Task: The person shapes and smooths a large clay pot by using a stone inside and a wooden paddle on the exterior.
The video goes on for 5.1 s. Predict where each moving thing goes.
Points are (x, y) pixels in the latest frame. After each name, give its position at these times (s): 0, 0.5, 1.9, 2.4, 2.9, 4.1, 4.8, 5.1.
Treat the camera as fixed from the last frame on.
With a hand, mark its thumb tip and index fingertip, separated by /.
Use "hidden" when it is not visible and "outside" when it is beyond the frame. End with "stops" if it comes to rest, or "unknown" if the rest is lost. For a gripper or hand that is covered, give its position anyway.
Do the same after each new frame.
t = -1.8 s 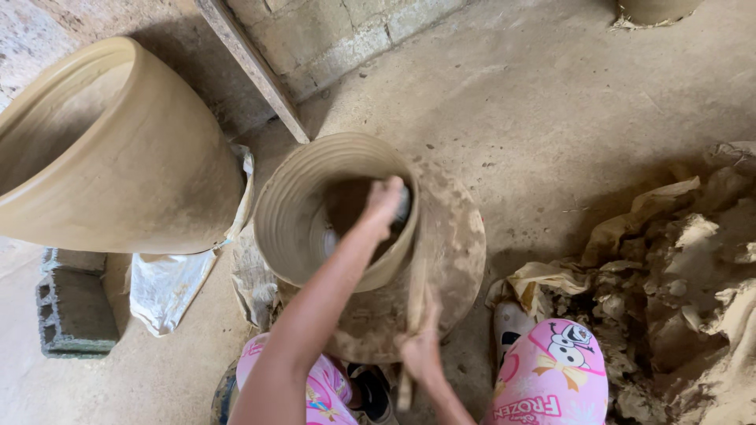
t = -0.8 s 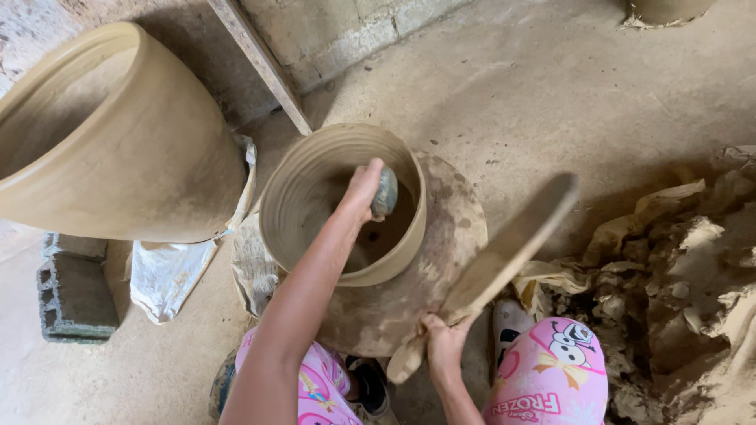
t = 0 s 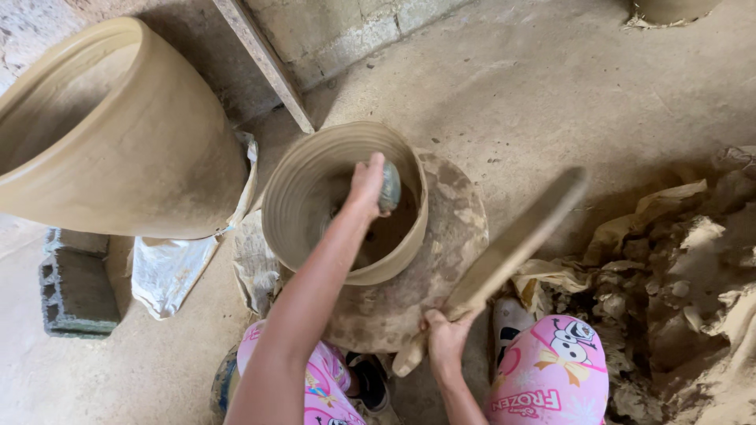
round grey stone: (389, 187) (409, 207) (405, 200) (400, 207) (388, 185) (416, 205) (411, 198) (403, 191)
long wooden paddle: (496, 267) (423, 283) (430, 292) (431, 285) (485, 270) (423, 278) (460, 279) (489, 269)
left hand: (385, 165)/(388, 176) (402, 171)/(398, 181) (393, 168)/(390, 175) (402, 170)/(405, 185) (389, 167)/(397, 185) (409, 165)/(398, 169) (406, 169)/(400, 173) (400, 175)/(395, 181)
right hand: (425, 318)/(456, 295) (406, 339)/(432, 287) (416, 335)/(452, 283) (406, 338)/(437, 290) (419, 321)/(450, 296) (406, 336)/(434, 284) (415, 331)/(447, 291) (424, 320)/(458, 296)

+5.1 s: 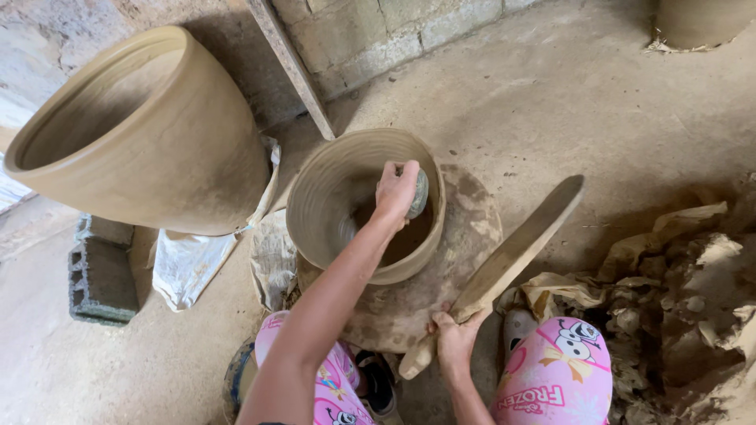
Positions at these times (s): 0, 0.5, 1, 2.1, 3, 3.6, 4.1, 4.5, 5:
round grey stone: (417, 194) (429, 215) (419, 212) (414, 203) (424, 210) (418, 191) (428, 210) (430, 207) (427, 190)
long wooden paddle: (497, 272) (433, 282) (458, 279) (470, 279) (431, 283) (479, 275) (445, 290) (453, 282) (488, 261)
left hand: (415, 177)/(410, 184) (428, 175)/(414, 177) (424, 179)/(416, 186) (423, 177)/(410, 180) (426, 171)/(410, 174) (421, 172)/(406, 176) (432, 173)/(413, 175) stops
right hand: (433, 319)/(467, 297) (416, 336)/(445, 288) (423, 333)/(459, 291) (429, 323)/(461, 298) (413, 333)/(441, 284) (433, 324)/(475, 289) (454, 294)/(457, 278) (468, 292)/(460, 284) (492, 287)/(484, 275)

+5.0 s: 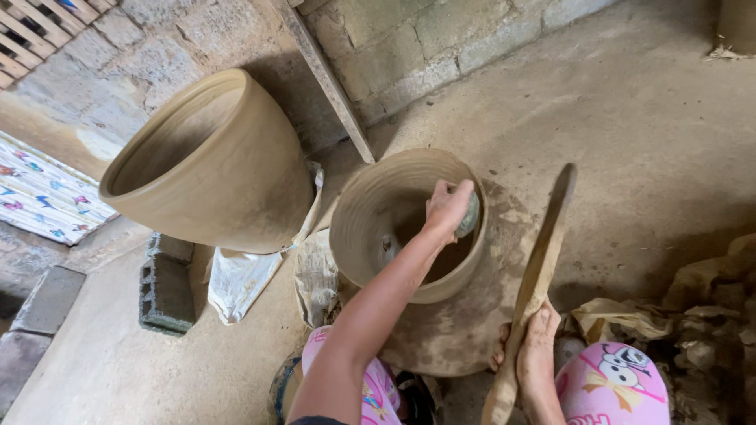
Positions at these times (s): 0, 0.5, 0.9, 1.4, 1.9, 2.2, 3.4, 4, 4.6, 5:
round grey stone: (468, 214) (467, 236) (451, 241) (432, 240) (437, 254) (438, 252) (435, 249) (444, 248) (440, 242) (443, 249)
long wooden paddle: (534, 289) (495, 304) (504, 314) (540, 335) (477, 327) (483, 321) (497, 330) (479, 321) (520, 337) (494, 322)
small ribbed wet clay pot: (408, 226) (402, 233) (401, 238) (397, 241) (389, 242) (389, 237) stops
left hand: (476, 192)/(460, 197) (471, 199)/(458, 205) (456, 209)/(453, 220) (442, 220)/(440, 231) (441, 221)/(433, 230) (439, 217)/(437, 228) (446, 215)/(449, 229) stops
right hand: (539, 318)/(529, 304) (509, 325)/(502, 310) (518, 334)/(509, 321) (544, 355)/(540, 342) (491, 346)/(485, 336) (506, 338)/(498, 324) (508, 340)/(492, 334) (497, 337)/(486, 328) (538, 338)/(541, 326) (509, 331)/(507, 311)

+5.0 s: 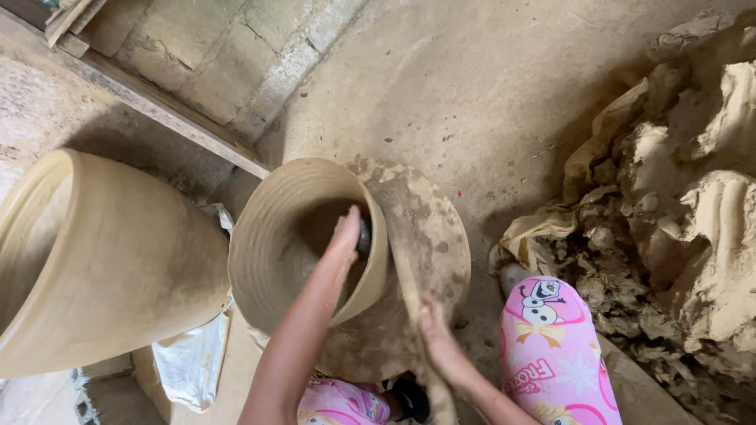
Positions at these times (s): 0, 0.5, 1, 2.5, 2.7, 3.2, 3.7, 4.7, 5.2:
round grey stone: (364, 235) (359, 241) (368, 230) (358, 231) (364, 234) (362, 222) (370, 227) outside outside
long wooden paddle: (412, 301) (434, 300) (426, 302) (436, 289) (418, 296) (443, 270) (425, 290) (417, 268) (264, 404)
small ribbed wet clay pot: (308, 246) (310, 246) (313, 236) (309, 238) (308, 237) (314, 232) (317, 237) (293, 249) (293, 249)
left hand: (348, 202)/(361, 215) (353, 205)/(366, 215) (350, 200)/(355, 213) (350, 197)/(355, 208) (355, 201)/(357, 214) (353, 198)/(360, 209) (356, 191)/(371, 202) outside outside
right hand: (427, 304)/(422, 283) (443, 301)/(434, 297) (447, 288)/(429, 301) (451, 284)/(427, 296) (429, 298)/(422, 289) (454, 285)/(451, 272) (434, 292)/(424, 285) (412, 350)/(428, 291) outside/(261, 390)

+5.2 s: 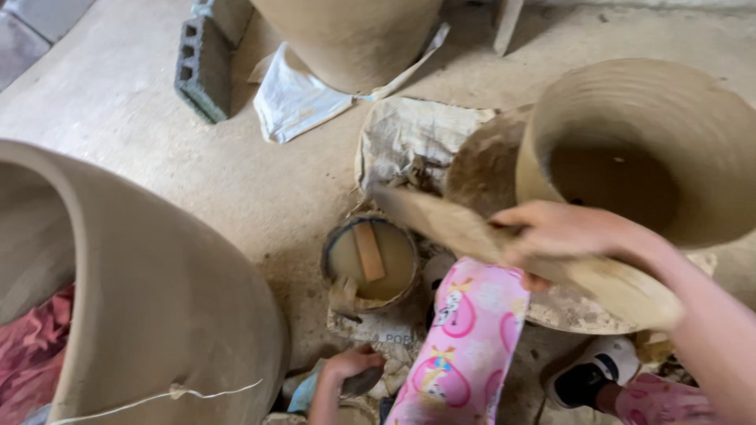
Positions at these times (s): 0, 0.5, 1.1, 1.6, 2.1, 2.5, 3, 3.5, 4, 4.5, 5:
long wooden paddle: (520, 250) (418, 251) (616, 310) (620, 327) (633, 324) (635, 321) (660, 327) (649, 325) (660, 327) stops
round pottery turntable: (561, 224) (561, 224) (561, 224) (558, 243) (563, 246) (564, 246) (570, 245) (571, 245) (575, 245) stops
left hand: (383, 361)/(381, 362) (360, 327)/(352, 329) (429, 218)/(397, 191) (561, 215)/(511, 160) (609, 227)/(522, 194) (565, 197)/(494, 161) (582, 209)/(517, 156) (596, 215)/(526, 168) (597, 222)/(520, 177) (618, 219)/(526, 191) (561, 181)/(505, 133)
right hand: (508, 261)/(497, 231) (415, 255)/(420, 251) outside/(681, 396) outside/(665, 396) outside/(674, 393) outside/(664, 390) outside/(692, 390) outside/(678, 393) outside/(678, 393) outside/(680, 395) outside/(683, 394)

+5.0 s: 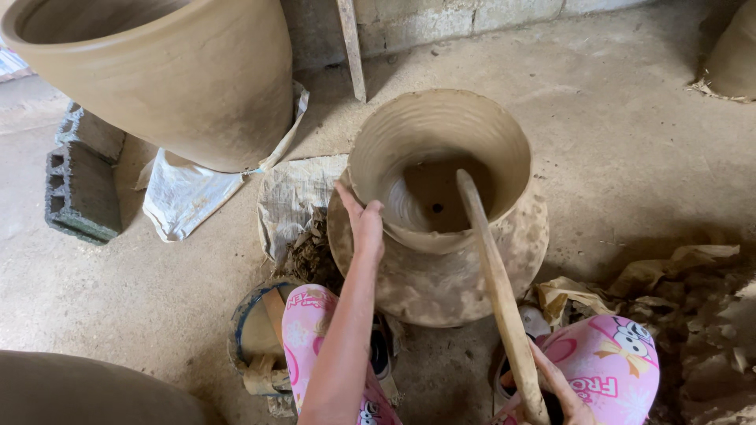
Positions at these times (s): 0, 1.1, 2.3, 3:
round pottery turntable: (437, 249) (439, 250) (436, 228) (434, 237)
left hand: (382, 204)/(331, 178) (337, 174)/(323, 175) (338, 166)/(361, 161) (353, 187)/(368, 178)
right hand: (515, 409)/(531, 342) (508, 407)/(514, 334) (536, 280)/(532, 273) (543, 171)/(523, 164)

